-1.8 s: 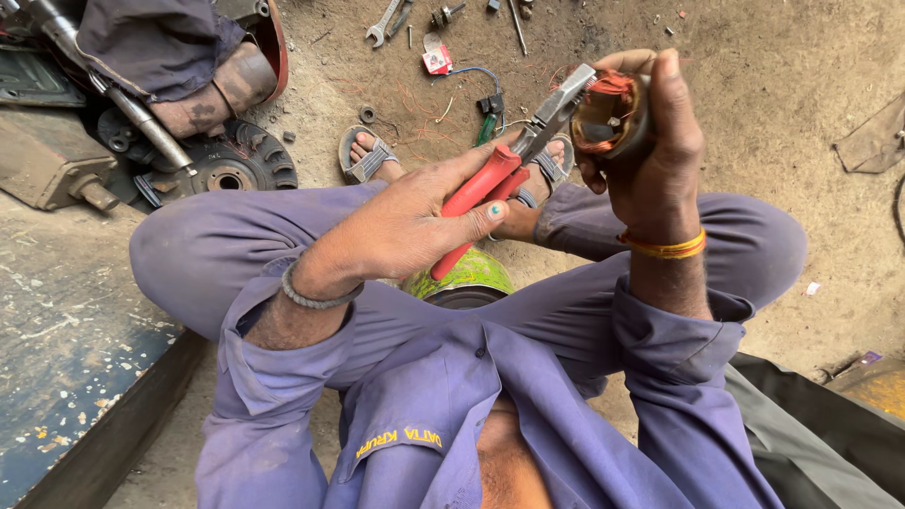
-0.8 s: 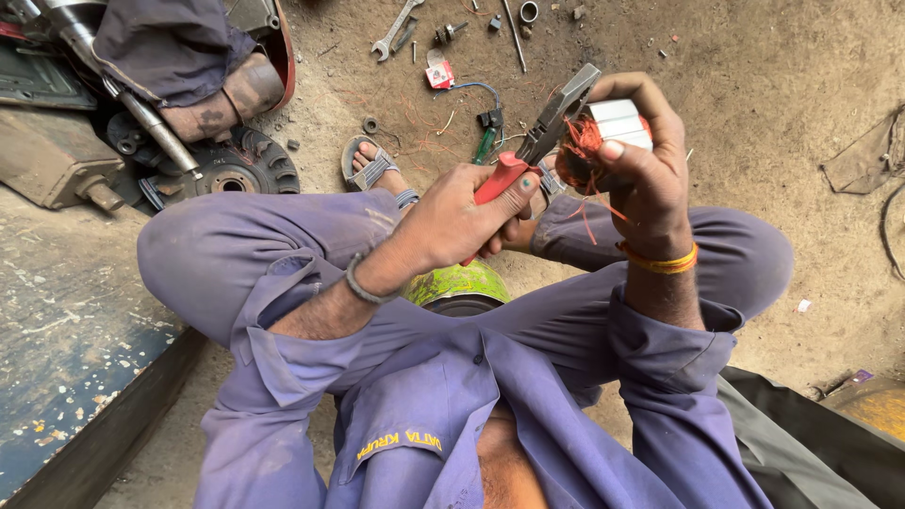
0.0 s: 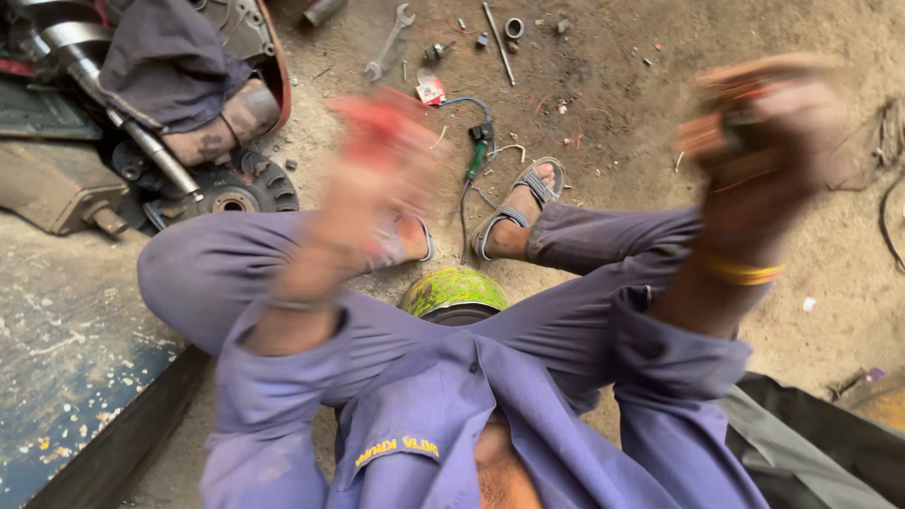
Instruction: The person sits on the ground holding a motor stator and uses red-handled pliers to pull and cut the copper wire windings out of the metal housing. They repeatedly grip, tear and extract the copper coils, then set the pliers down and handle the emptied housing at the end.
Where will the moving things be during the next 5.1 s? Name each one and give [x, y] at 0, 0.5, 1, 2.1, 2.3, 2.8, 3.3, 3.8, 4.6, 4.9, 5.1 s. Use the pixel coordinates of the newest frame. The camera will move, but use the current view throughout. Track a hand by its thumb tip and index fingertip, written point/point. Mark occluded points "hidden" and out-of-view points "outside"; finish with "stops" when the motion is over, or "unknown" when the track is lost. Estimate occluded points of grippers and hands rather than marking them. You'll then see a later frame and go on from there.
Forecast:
red-handled pliers: [385, 130] [504, 205] [513, 211] [534, 215] [519, 195] [544, 257] [525, 229] [517, 218] [566, 343] [495, 238] [426, 228]
motor stator with copper windings: [756, 120] [689, 136] [595, 146] [631, 164] [626, 169] [680, 179] [652, 153] [615, 143] [815, 131] [828, 126] [795, 95]
left hand: [436, 148]/[432, 146] [507, 230]/[519, 225] [510, 254]/[521, 221] [536, 237]/[530, 189] [515, 213]/[513, 168] [544, 278]/[534, 275] [522, 272]/[530, 253] [507, 243]/[513, 206] [558, 395]/[549, 376] [472, 267]/[484, 245] [426, 235]/[416, 223]
right hand: [752, 125]/[740, 95] [794, 91]/[693, 100] [655, 83]/[579, 113] [659, 140]/[627, 123] [661, 138]/[627, 120] [716, 171]/[686, 132] [685, 132]/[664, 103] [684, 96]/[624, 65] [903, 97]/[877, 89] outside/[883, 77] [889, 82]/[824, 57]

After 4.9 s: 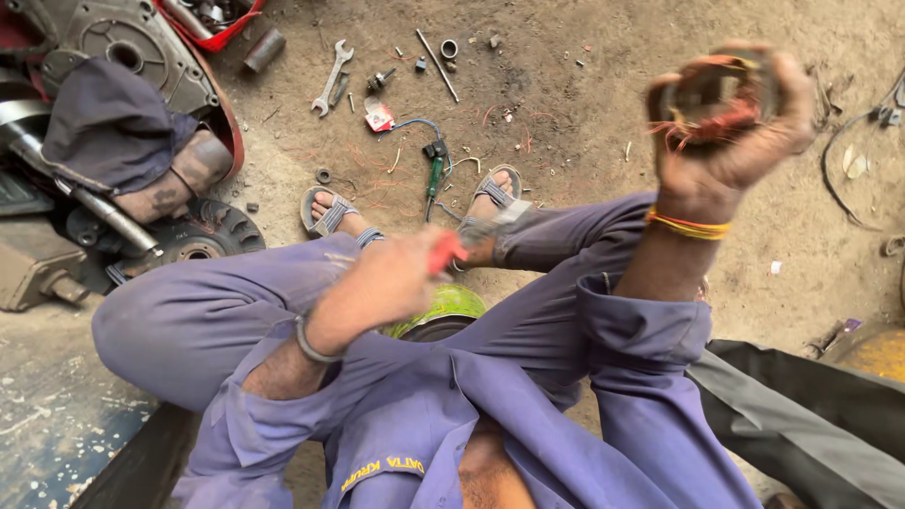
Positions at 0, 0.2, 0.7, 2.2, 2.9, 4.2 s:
red-handled pliers: [450, 246] [388, 247] [403, 251] [465, 215] [489, 222] [501, 208]
motor stator with copper windings: [721, 99] [687, 76] [663, 60] [534, 111] [566, 106] [551, 87]
left hand: [432, 278]/[440, 255] [388, 254]/[377, 244] [395, 264]/[390, 255] [460, 240]/[467, 195] [496, 245]/[489, 179] [511, 231]/[501, 214]
right hand: [782, 63]/[757, 50] [761, 54]/[704, 40] [728, 51]/[670, 25] [544, 106]/[525, 61] [582, 81]/[588, 48] [560, 57]/[580, 21]

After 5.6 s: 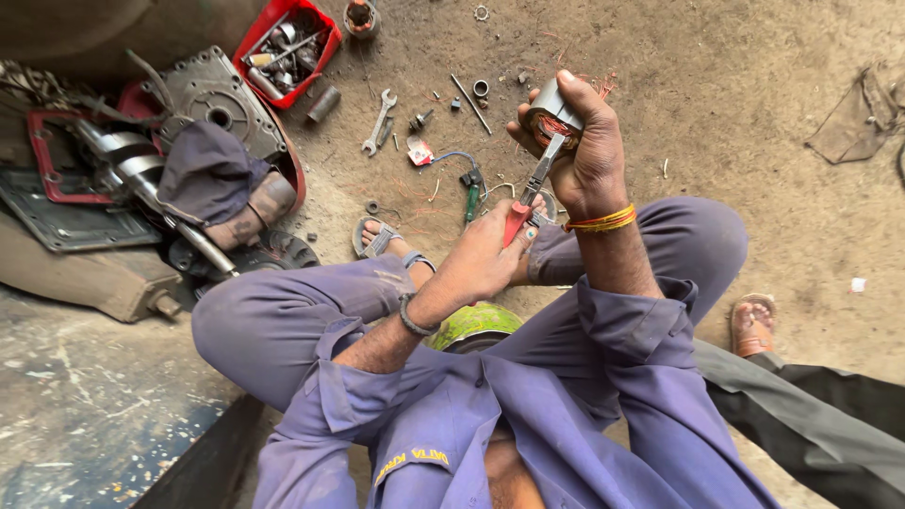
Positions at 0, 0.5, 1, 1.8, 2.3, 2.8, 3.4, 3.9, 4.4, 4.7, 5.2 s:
red-handled pliers: [520, 211] [473, 264] [508, 229] [531, 194] [536, 194] [538, 200] [541, 203] [538, 209] [539, 239] [522, 267] [442, 273]
motor stator with copper windings: [559, 115] [751, 78] [649, 99] [617, 89] [601, 81] [602, 84] [615, 78] [604, 83] [653, 75] [715, 54] [782, 79]
left hand: [531, 231]/[529, 203] [486, 277]/[477, 264] [521, 251]/[512, 229] [543, 214]/[532, 196] [549, 214]/[536, 209] [549, 221]/[545, 206] [547, 222]/[543, 203] [541, 231]/[540, 211] [543, 255]/[539, 236] [520, 291]/[514, 275] [469, 274]/[460, 287]
right hand: [571, 81]/[559, 84] [821, 35]/[779, 30] [685, 64]/[663, 54] [631, 63]/[630, 38] [619, 45]/[623, 41] [618, 43]/[630, 27] [629, 52]/[631, 35] [627, 44]/[632, 30] [685, 22]/[669, 23] [780, 6]/[755, 7] [890, 47]/[811, 46]

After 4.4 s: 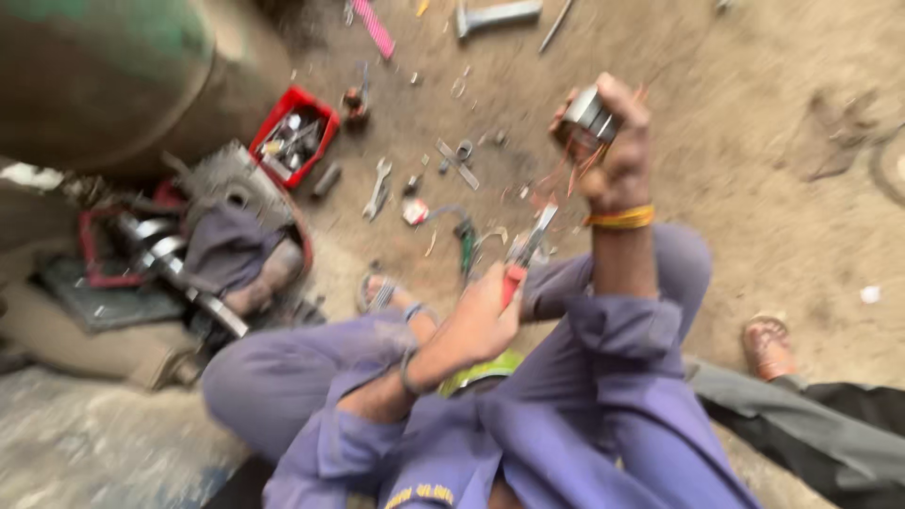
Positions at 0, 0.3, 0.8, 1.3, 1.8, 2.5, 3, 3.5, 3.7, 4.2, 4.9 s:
red-handled pliers: [515, 273] [504, 301] [438, 318] [427, 284] [492, 240] [484, 244] [493, 245] [486, 242] [484, 242] [494, 247] [454, 287]
motor stator with copper windings: [588, 122] [637, 99] [698, 112] [650, 145] [545, 143] [533, 147] [522, 150] [516, 157] [510, 159] [541, 146] [642, 115]
left hand: [520, 287]/[515, 271] [504, 324]/[498, 309] [463, 316]/[457, 330] [451, 293]/[450, 286] [500, 264]/[507, 229] [497, 263]/[490, 216] [504, 267]/[497, 218] [494, 262]/[480, 209] [491, 260]/[478, 206] [503, 259]/[497, 247] [477, 288]/[472, 281]
right hand: [602, 78]/[592, 80] [677, 57]/[660, 60] [775, 77]/[713, 83] [682, 124]/[654, 118] [558, 120]/[547, 108] [515, 142]/[544, 99] [537, 125]/[521, 117] [531, 125]/[506, 128] [525, 127]/[499, 133] [546, 130]/[537, 123] [685, 80]/[659, 75]

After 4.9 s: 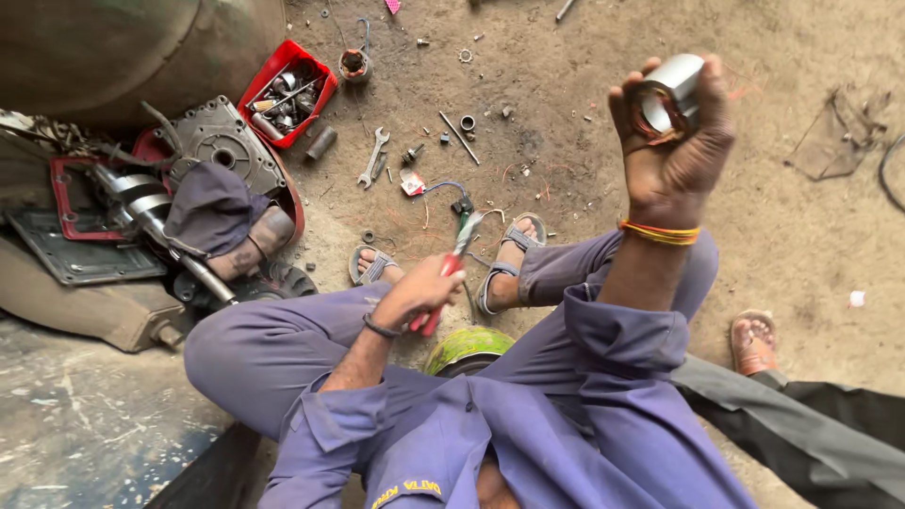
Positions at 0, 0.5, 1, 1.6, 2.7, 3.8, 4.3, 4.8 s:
red-handled pliers: [450, 267] [536, 226] [509, 238] [437, 264] [485, 264] [494, 255] [486, 332] [430, 272]
motor stator with copper windings: [669, 99] [641, 107] [636, 117] [649, 118] [514, 166] [523, 160] [694, 103] [699, 117]
left hand: [474, 269]/[469, 262] [545, 251]/[539, 236] [518, 254]/[509, 247] [442, 278]/[438, 275] [494, 281]/[493, 266] [501, 268]/[501, 267] [491, 337]/[489, 325] [450, 269]/[444, 279]
right hand: [722, 64]/[693, 57] [652, 86]/[673, 56] [633, 101]/[679, 59] [630, 122]/[690, 66] [512, 154]/[523, 124] [526, 142]/[519, 123] [732, 57]/[721, 59] [772, 112]/[731, 75]

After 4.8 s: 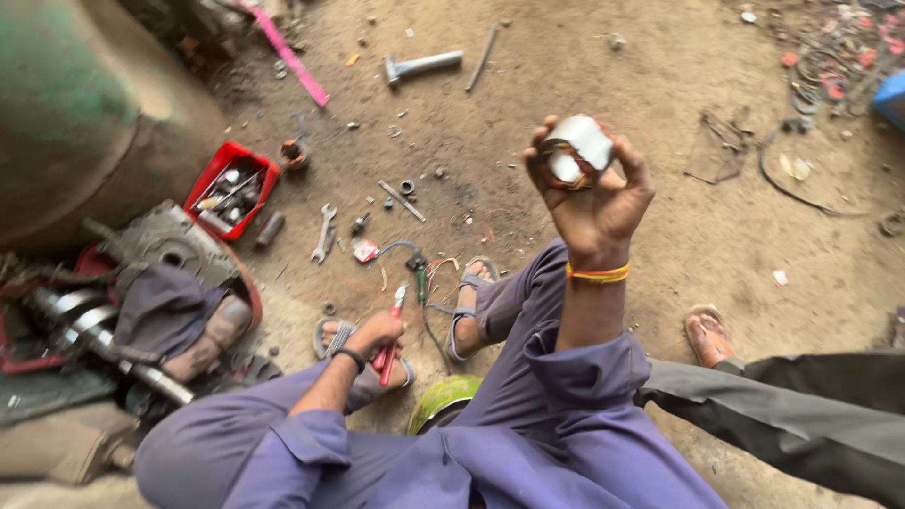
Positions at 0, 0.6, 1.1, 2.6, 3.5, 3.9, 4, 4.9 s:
red-handled pliers: [392, 331] [404, 315] [441, 302] [468, 272] [401, 324] [460, 275] [457, 281] [446, 270]
motor stator with copper windings: [574, 153] [608, 152] [562, 162] [503, 188] [656, 169] [521, 193] [506, 193] [472, 194]
left hand: [411, 324]/[407, 335] [406, 327]/[400, 324] [450, 320]/[448, 316] [480, 289]/[473, 281] [425, 325]/[417, 333] [475, 291]/[471, 277] [473, 296]/[469, 279] [459, 280]/[454, 275]
right hand: [623, 141]/[589, 118] [574, 176]/[640, 123] [618, 136]/[555, 131] [522, 168]/[499, 150] [690, 160]/[670, 124] [527, 179]/[530, 141] [509, 180]/[514, 144] [479, 182]/[483, 152]

